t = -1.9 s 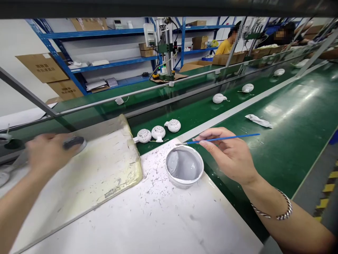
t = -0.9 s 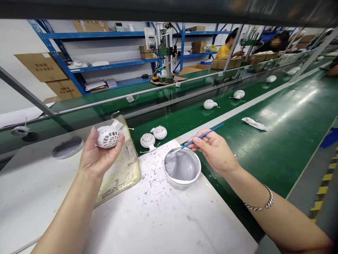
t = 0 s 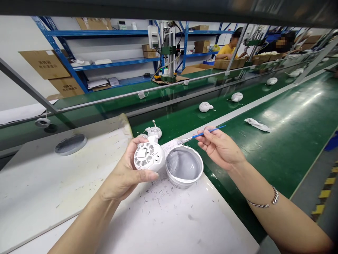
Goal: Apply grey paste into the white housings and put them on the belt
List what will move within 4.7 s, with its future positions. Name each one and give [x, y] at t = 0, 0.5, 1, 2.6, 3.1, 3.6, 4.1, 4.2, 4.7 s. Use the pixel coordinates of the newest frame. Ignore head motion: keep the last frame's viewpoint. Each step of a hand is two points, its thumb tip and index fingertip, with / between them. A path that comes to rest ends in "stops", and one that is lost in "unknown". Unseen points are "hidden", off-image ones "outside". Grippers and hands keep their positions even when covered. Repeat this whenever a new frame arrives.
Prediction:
blue paste brush: [202, 134] [204, 133] [205, 158] [201, 197] [212, 179] [213, 142] [200, 146] [200, 145] [199, 137]
round white housing: [148, 157] [146, 157] [154, 177] [167, 189] [115, 153] hidden hidden hidden hidden
left hand: [158, 172]/[147, 142] [147, 153]/[147, 140] [151, 155]/[158, 158] [178, 191]/[171, 170] [125, 151]/[116, 141] [87, 142]/[85, 141] [147, 147]/[153, 147] [148, 144]/[151, 140] [132, 133]/[133, 122]
right hand: [203, 129]/[206, 131] [205, 127]/[208, 130] [199, 158]/[205, 158] [199, 202]/[178, 193] [200, 162]/[185, 161] [198, 145]/[196, 144] [187, 152]/[185, 152] [188, 150]/[188, 150] [199, 129]/[199, 136]

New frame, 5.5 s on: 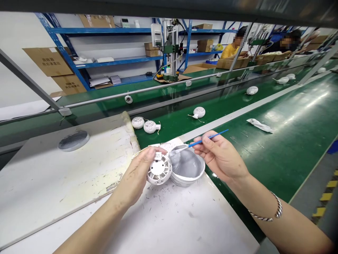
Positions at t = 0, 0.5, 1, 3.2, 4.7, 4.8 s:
blue paste brush: [200, 142] [219, 180] [245, 175] [219, 141] [207, 133] [205, 135]
round white housing: [158, 169] [157, 171] [159, 183] hidden hidden hidden
round white housing: [150, 127] [150, 127] [150, 127] [150, 127] [145, 145] [148, 152]
left hand: [156, 148]/[165, 154] [155, 150]/[165, 155] [150, 153]/[172, 166] [98, 137]/[95, 139] [149, 153]/[144, 133] [153, 158]/[149, 137]
right hand: [201, 135]/[204, 140] [199, 177]/[196, 184] [223, 174]/[224, 175] [202, 144]/[200, 145] [202, 132]/[203, 133] [202, 131]/[204, 132]

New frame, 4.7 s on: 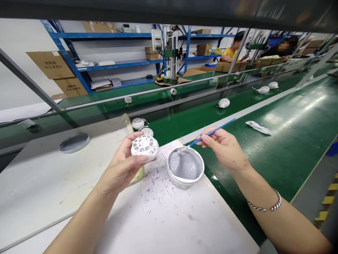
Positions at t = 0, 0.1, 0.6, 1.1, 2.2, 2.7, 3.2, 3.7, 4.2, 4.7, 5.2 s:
blue paste brush: [206, 135] [204, 137] [206, 136] [203, 149] [243, 143] [222, 142] [207, 152] [206, 147] [204, 141] [214, 134] [211, 135]
round white housing: [145, 147] [148, 154] [152, 166] [158, 179] [146, 171] hidden hidden hidden hidden hidden hidden
round white housing: [147, 133] [147, 133] [147, 133] [147, 133] [147, 133] [147, 133] [147, 133] [149, 132] [120, 134] [124, 142] [117, 157]
left hand: [149, 155]/[144, 135] [153, 160]/[149, 139] [163, 171]/[156, 155] [154, 156]/[161, 163] [155, 172]/[146, 158] unknown
right hand: [201, 134]/[202, 135] [201, 133]/[203, 135] [207, 130]/[209, 134] [202, 144]/[204, 148] [234, 141]/[240, 139] [209, 143]/[211, 144] [197, 156]/[190, 154] [194, 150]/[194, 150] [199, 140]/[202, 140] [208, 132]/[209, 133] [208, 132]/[210, 133]

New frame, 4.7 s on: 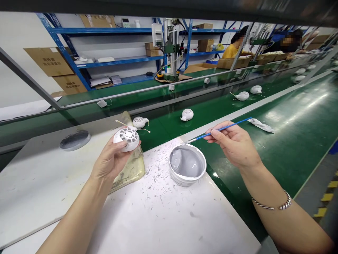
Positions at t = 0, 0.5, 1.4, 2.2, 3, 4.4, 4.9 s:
blue paste brush: [217, 131] [214, 132] [204, 140] [222, 204] [202, 194] [196, 182] [221, 155]
round white housing: [126, 139] [118, 155] [155, 167] [149, 169] [173, 226] [161, 184] hidden
left hand: [129, 139]/[127, 129] [124, 162]/[123, 148] [158, 148]/[159, 154] [149, 145]/[156, 155] [181, 185]/[190, 202] [169, 180]/[164, 166] unknown
right hand: [210, 130]/[212, 130] [211, 129]/[212, 130] [208, 135]/[210, 139] [198, 193]/[195, 210] [187, 207]/[177, 211] [193, 192]/[173, 180] [211, 147]/[202, 137]

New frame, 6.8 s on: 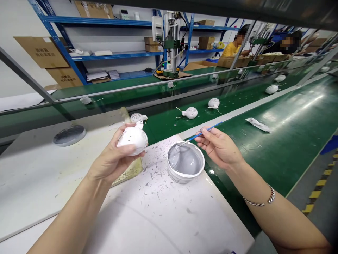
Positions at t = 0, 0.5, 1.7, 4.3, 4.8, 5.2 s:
blue paste brush: [199, 135] [198, 134] [227, 142] [228, 147] [212, 140] [202, 142]
round white housing: [133, 140] [148, 151] [155, 162] hidden hidden hidden
round white housing: [191, 112] [191, 112] [191, 112] [191, 112] [145, 127] [115, 115]
left hand: [141, 144]/[135, 125] [158, 164]/[150, 140] [162, 158]/[160, 148] [138, 106]/[133, 98] [154, 124]/[150, 122] [102, 108]/[118, 107]
right hand: [202, 127]/[202, 133] [206, 127]/[206, 130] [221, 143]/[223, 140] [214, 143]/[210, 135] [202, 142]/[197, 142] [195, 144]/[189, 144]

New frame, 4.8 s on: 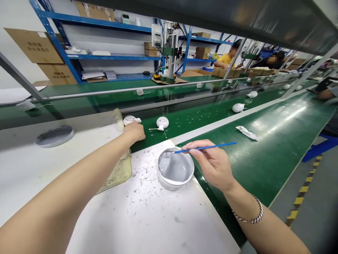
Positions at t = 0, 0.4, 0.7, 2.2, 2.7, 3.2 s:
blue paste brush: [201, 148] [192, 150] [188, 146] [188, 148] [195, 157] [178, 175]
round white housing: [137, 131] [105, 119] [116, 133] [143, 171] [145, 170] [149, 179]
left hand: [147, 129]/[143, 126] [92, 111]/[109, 111] [110, 126]/[115, 122] [138, 148]/[148, 153] [150, 167]/[150, 155] [156, 183]/[154, 164]
right hand: [192, 150]/[186, 150] [184, 151]/[179, 152] [183, 146]/[182, 147] [193, 143]/[193, 146] [191, 156]/[192, 156] [174, 185]/[163, 192]

